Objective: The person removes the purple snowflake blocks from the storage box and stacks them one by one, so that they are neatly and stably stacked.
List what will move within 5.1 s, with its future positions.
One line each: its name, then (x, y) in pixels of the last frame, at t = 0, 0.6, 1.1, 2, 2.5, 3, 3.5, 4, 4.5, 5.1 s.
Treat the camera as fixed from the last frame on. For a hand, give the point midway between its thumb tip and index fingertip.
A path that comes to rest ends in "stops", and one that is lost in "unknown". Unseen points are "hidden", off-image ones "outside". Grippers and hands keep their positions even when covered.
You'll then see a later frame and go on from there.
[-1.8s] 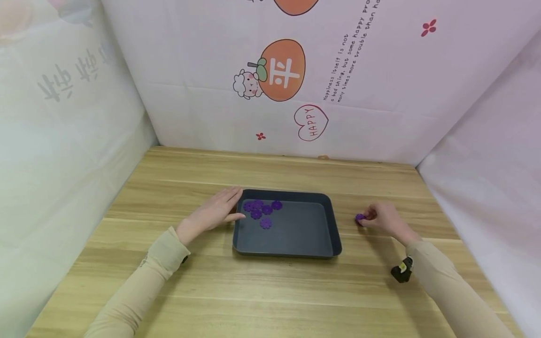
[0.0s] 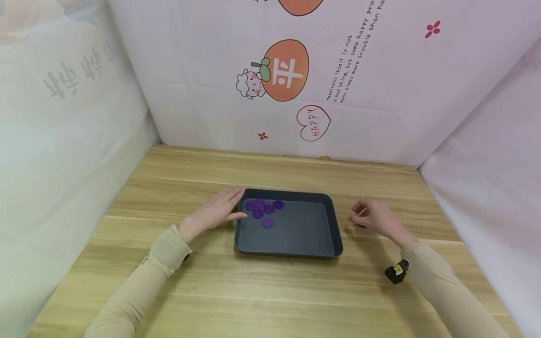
right hand: (357, 214) (337, 210) (320, 207) (296, 207) (288, 208) (285, 206) (285, 208) (286, 210) (287, 211) (292, 210)

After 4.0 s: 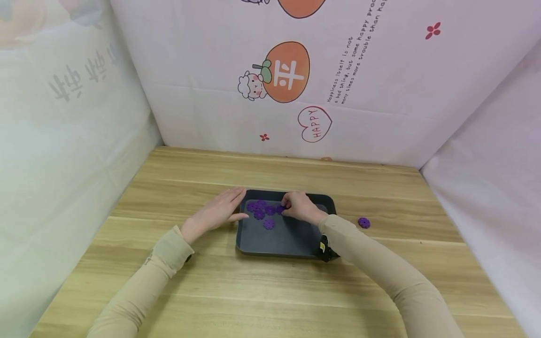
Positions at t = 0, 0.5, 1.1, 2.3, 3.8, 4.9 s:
purple snowflake block: (280, 209) (282, 212) (287, 212) (318, 206) (356, 213) (363, 221)
right hand: (287, 211) (288, 212) (293, 211) (325, 208) (364, 216) (372, 224)

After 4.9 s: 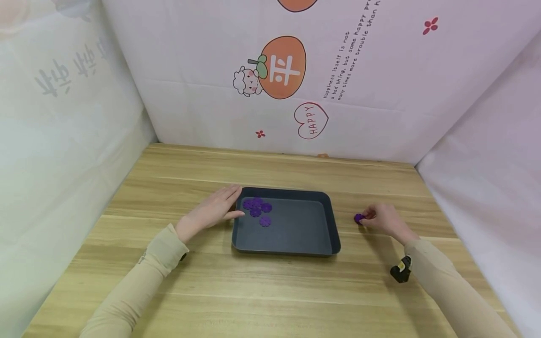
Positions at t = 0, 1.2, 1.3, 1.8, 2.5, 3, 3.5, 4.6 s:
right hand: (368, 221) (354, 210) (351, 209) (334, 207) (304, 212) (289, 211) (278, 216) (270, 221)

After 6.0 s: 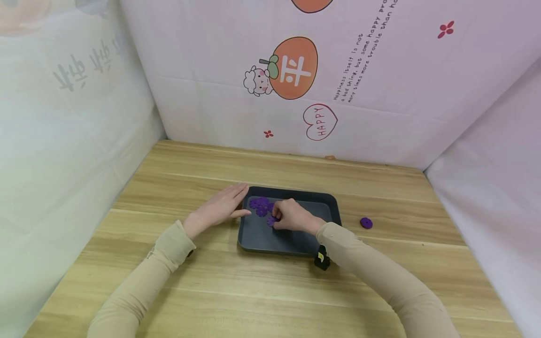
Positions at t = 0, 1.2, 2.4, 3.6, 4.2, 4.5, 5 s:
purple snowflake block: (272, 222) (295, 217) (333, 211) (364, 214) (366, 219) stops
right hand: (279, 222) (302, 219) (342, 214) (371, 217) (374, 223) stops

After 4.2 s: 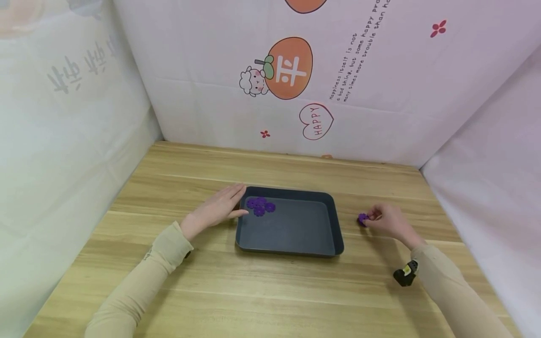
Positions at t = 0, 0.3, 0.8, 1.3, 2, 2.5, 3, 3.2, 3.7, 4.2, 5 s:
right hand: (370, 221) (370, 222) (370, 222) (371, 221) (364, 214) (347, 209) (327, 205) (320, 204) (309, 205) (296, 206) (280, 208)

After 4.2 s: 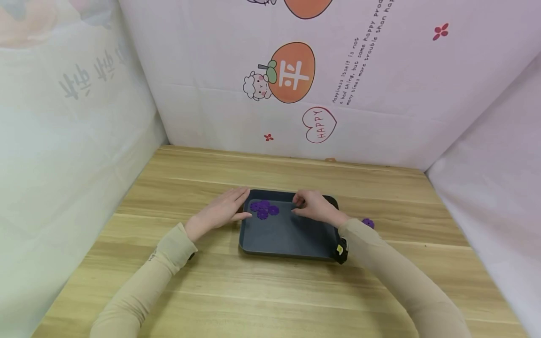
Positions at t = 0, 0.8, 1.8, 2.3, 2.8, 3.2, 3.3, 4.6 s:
purple snowflake block: (273, 210) (273, 210) (273, 209) (273, 209) (274, 210) (278, 212) (281, 213) (316, 211)
right hand: (299, 209) (284, 211) (279, 210) (280, 210) (280, 211) (285, 211) (288, 212) (324, 213)

